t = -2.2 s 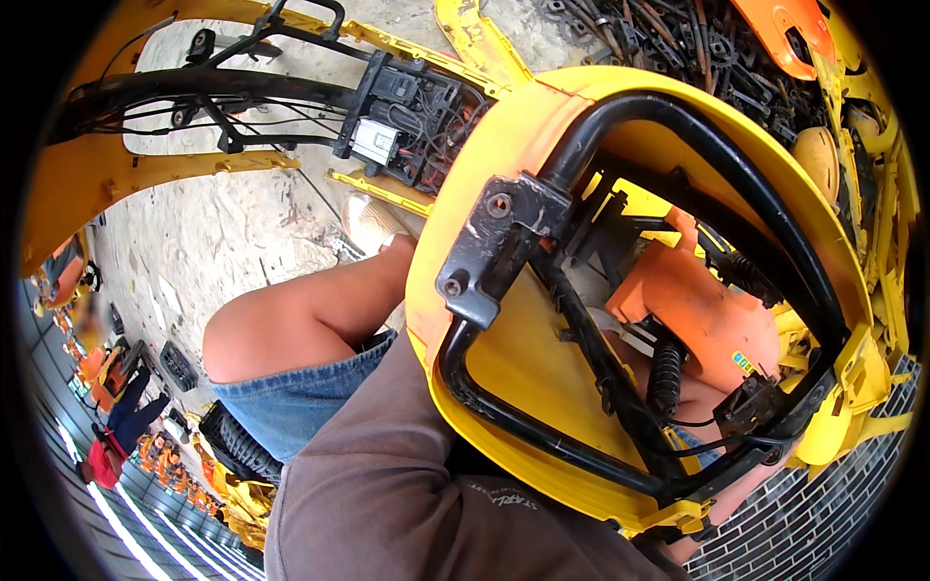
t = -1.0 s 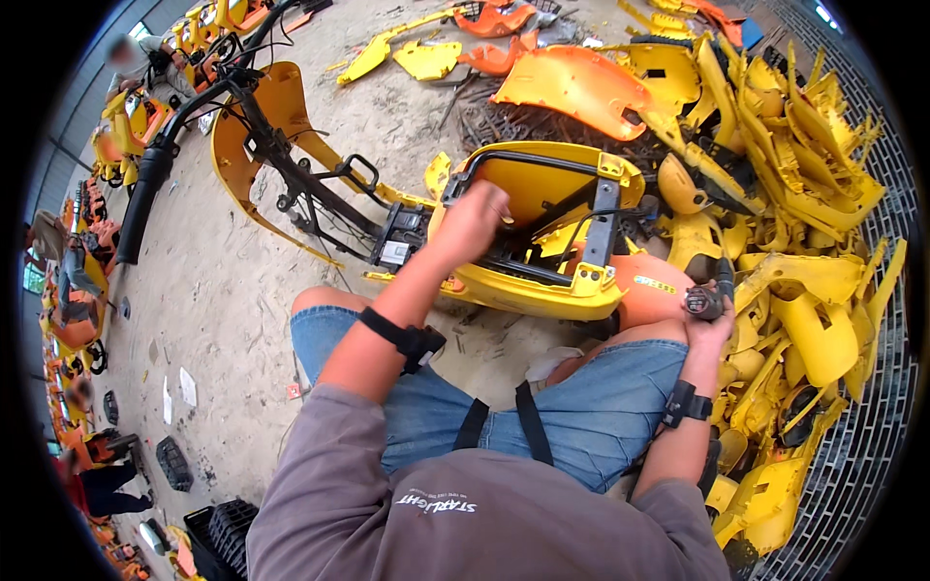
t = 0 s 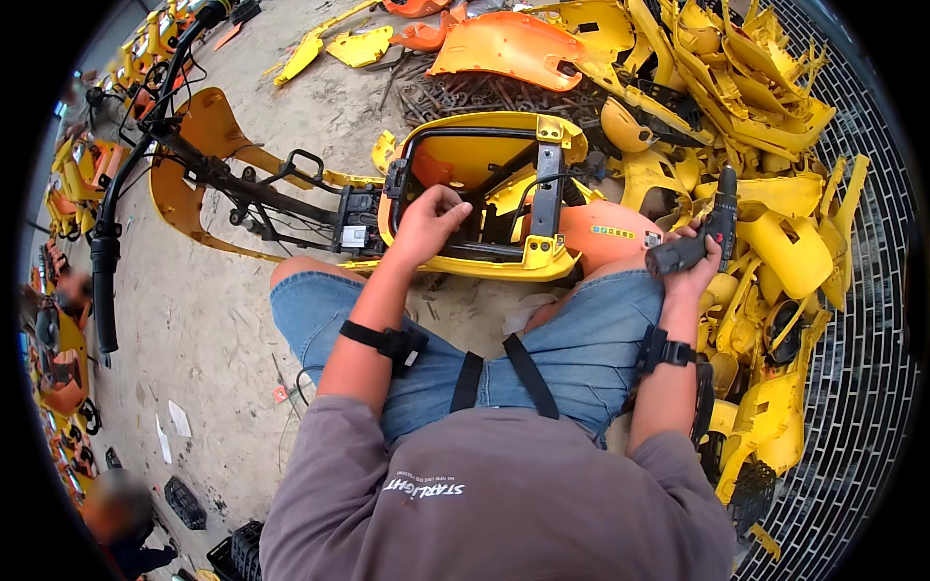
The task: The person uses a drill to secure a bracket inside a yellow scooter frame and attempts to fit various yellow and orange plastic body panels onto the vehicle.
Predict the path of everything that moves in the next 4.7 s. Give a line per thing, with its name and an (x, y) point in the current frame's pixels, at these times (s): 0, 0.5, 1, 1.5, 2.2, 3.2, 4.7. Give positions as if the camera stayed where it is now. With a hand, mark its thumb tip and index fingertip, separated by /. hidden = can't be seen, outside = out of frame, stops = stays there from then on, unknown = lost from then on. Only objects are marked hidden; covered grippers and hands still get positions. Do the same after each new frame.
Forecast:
black cordless drill: (697, 244) (596, 233) (553, 244) (569, 252) (637, 220) (596, 178) (585, 217)
small metal screw: hidden (468, 190) (456, 199) (466, 214) (549, 214) (543, 218) hidden
left hand: (469, 207)/(461, 208) (443, 194)/(450, 181) (440, 196)/(450, 186) (456, 210)/(460, 201) (542, 221)/(544, 210) (539, 219)/(546, 211) (540, 239)/(557, 229)
right hand: (707, 238)/(696, 216) (595, 288)/(586, 244) (553, 294)/(546, 253) (566, 297)/(564, 258) (638, 268)/(644, 239) (597, 217)/(603, 207) (601, 280)/(601, 254)

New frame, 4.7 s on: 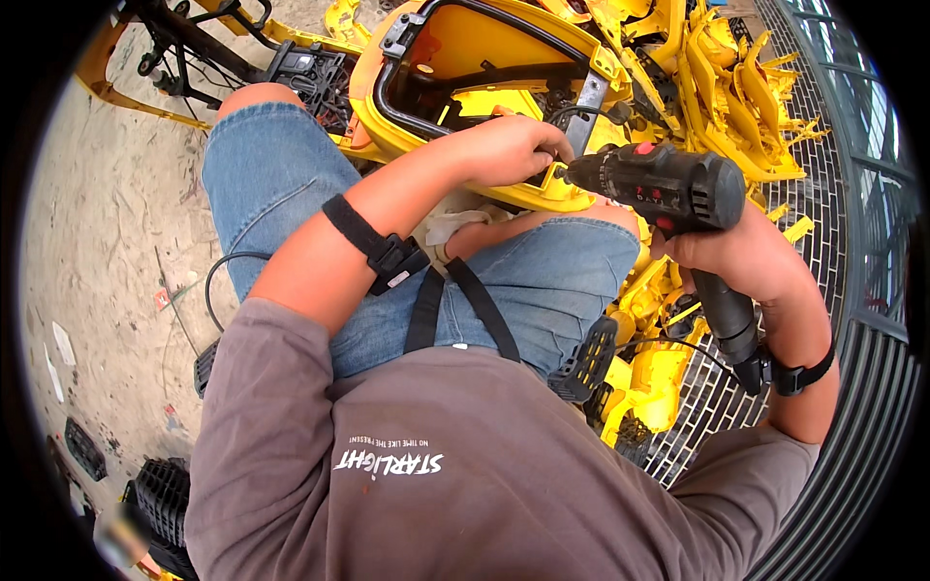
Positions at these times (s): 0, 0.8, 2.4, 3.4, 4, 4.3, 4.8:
black cordless drill: (666, 184) (669, 179) (661, 191) (656, 198) (664, 134) (661, 99) (641, 104)
left hand: (547, 165)/(566, 161) (553, 163)/(567, 159) (551, 154)/(567, 159) (549, 156)/(564, 151) (643, 121)/(643, 63) (690, 122)/(684, 65) (671, 123)/(669, 63)
right hand: (667, 255)/(663, 225) (671, 249)/(664, 215) (657, 260)/(653, 221) (663, 259)/(656, 221) (674, 180)/(705, 158) (689, 131)/(704, 118) (680, 125)/(690, 127)

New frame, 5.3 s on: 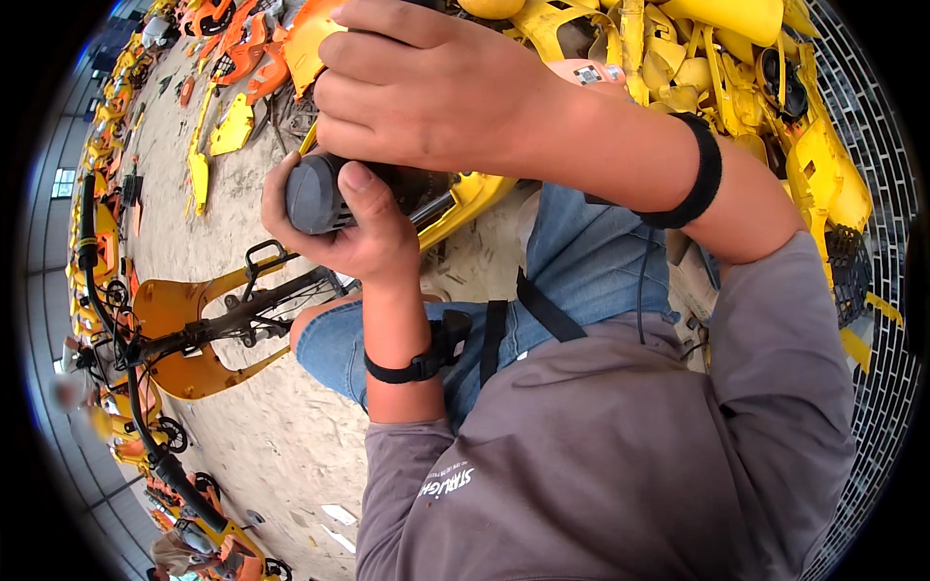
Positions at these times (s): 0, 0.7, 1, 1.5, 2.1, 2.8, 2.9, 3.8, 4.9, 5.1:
black cordless drill: (334, 192) (341, 196) (337, 200) (340, 200) (339, 204) (342, 198) (354, 202) (351, 205) outside outside
left hand: (352, 164)/(278, 168) (364, 169)/(279, 176) (356, 175)/(278, 180) (368, 173)/(280, 181) (367, 179)/(278, 187) (378, 172)/(286, 176) (386, 176)/(287, 188) (375, 177)/(286, 200) (391, 199)/(387, 192) (394, 198)/(388, 189)
right hand: (372, 109)/(371, 111) (364, 110)/(365, 115) (359, 117)/(359, 124) (362, 120)/(362, 123) (358, 118)/(357, 124) (371, 121)/(367, 121) (367, 125)/(357, 125) (325, 162)/(297, 171) unknown

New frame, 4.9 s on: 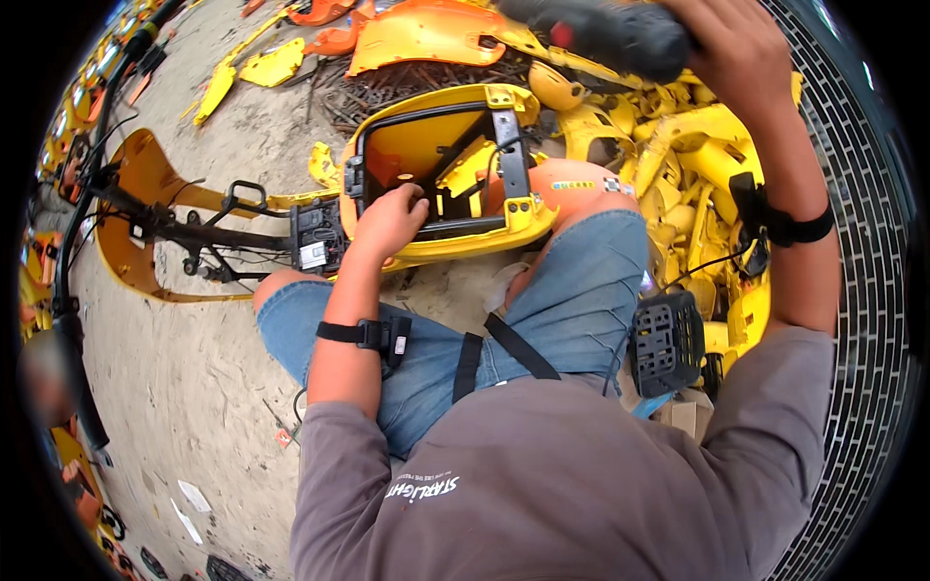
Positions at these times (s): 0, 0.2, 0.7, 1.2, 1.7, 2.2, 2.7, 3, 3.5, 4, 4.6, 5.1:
black cordless drill: (610, 35) (753, 112) (691, 341) hidden hidden hidden hidden hidden hidden hidden hidden hidden
black plastic basket: (667, 343) (667, 343) (667, 343) (674, 337) (665, 337) (664, 338) (656, 342) (656, 342) (644, 337) (644, 334) (647, 333) (663, 338)
left hand: (425, 202)/(419, 195) (426, 203)/(420, 194) (393, 202)/(390, 192) (388, 200)/(382, 190) (386, 200)/(383, 191) (385, 200)/(383, 192) (377, 204)/(376, 198) (377, 202)/(377, 194) stops
right hand: (677, 27)/outside (752, 128)/(768, 114) (675, 352)/(675, 357) (647, 371)/(647, 371) (626, 344)/(632, 346) (625, 320)/(632, 326) (576, 350)/(578, 331) (574, 352)/(574, 346) (574, 349)/(573, 344) (590, 331)/(596, 327) (599, 317)/(606, 311) (642, 350)/(652, 334)

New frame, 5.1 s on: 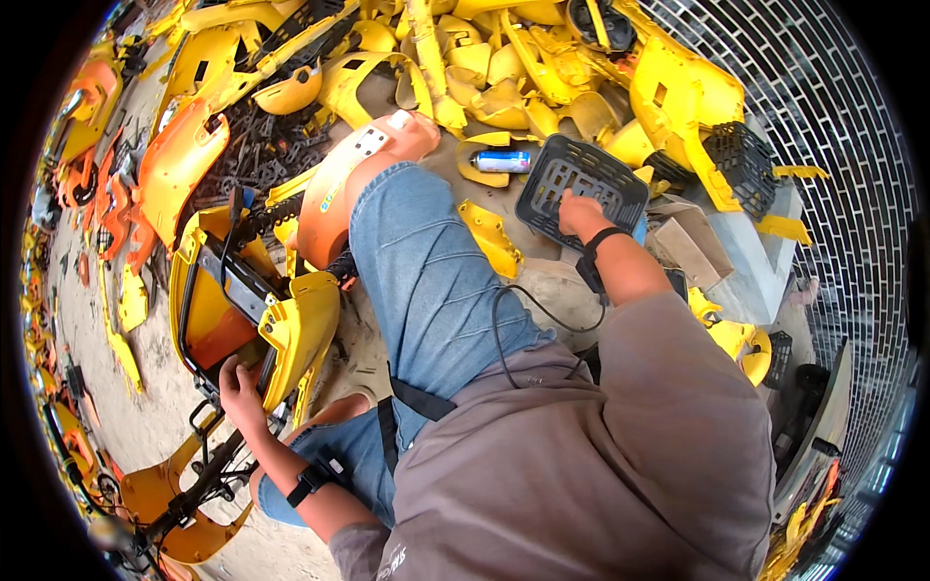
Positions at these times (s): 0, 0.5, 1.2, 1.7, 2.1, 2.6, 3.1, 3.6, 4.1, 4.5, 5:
black plastic basket: (583, 193) (588, 196) (611, 221) (607, 220) (608, 221) (610, 220) (610, 216) (596, 214) stops
curved yellow plastic panel: hidden hidden hidden hidden hidden hidden hidden hidden hidden (542, 107) (337, 7)
left hand: (238, 366)/(236, 357) (240, 359)/(237, 350) (237, 361)/(235, 352) (233, 367)/(231, 359) (232, 369)/(230, 361) (229, 376)/(228, 368) (232, 376)/(230, 367) (239, 382)/(238, 373) (250, 370)/(248, 363) (252, 360)/(252, 352) (260, 361)/(258, 349)
right hand: (570, 225)/(570, 197) (625, 290)/(627, 288) (654, 284)/(655, 276) (609, 255)/(627, 244) (614, 245)/(625, 239) (603, 224)/(609, 226) (606, 247)/(611, 248) (501, 227)/(508, 208) (514, 199)/(524, 197) (570, 108)/(578, 113) outside

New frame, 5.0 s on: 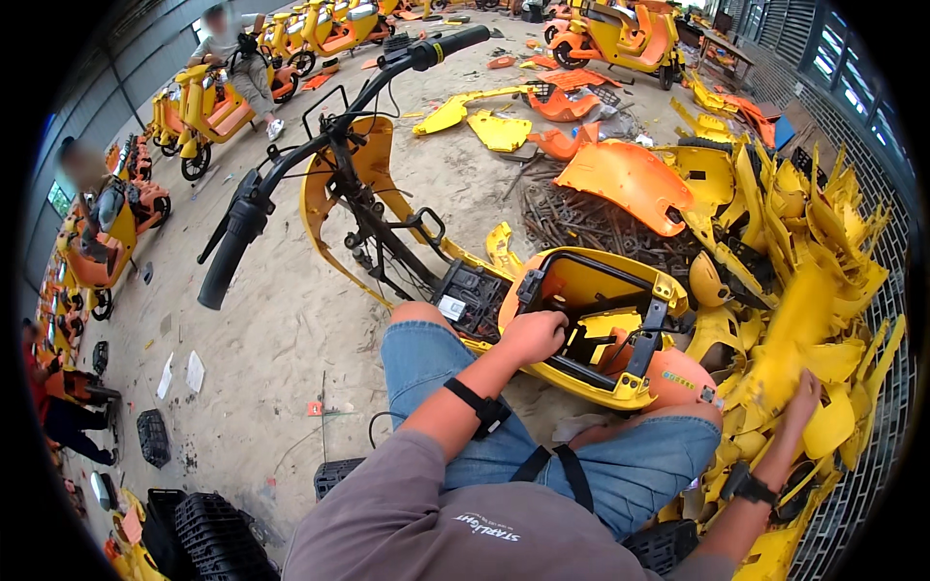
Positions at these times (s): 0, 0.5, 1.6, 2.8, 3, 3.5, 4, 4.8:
curved yellow plastic panel: (792, 331) (599, 224) (543, 260) (338, 255) (318, 308) (315, 401) (312, 393) (285, 368)
left hand: (561, 331)/(563, 326) (560, 332)/(562, 323) (515, 262)/(543, 259) (307, 273)/(335, 252) (293, 318)/(318, 308) (302, 389)/(319, 396) (302, 386)/(294, 399) (271, 365)/(284, 371)
right hand: (806, 370)/(805, 370) (640, 228)/(645, 225) (592, 273)/(601, 269) (532, 363)/(542, 345) stops

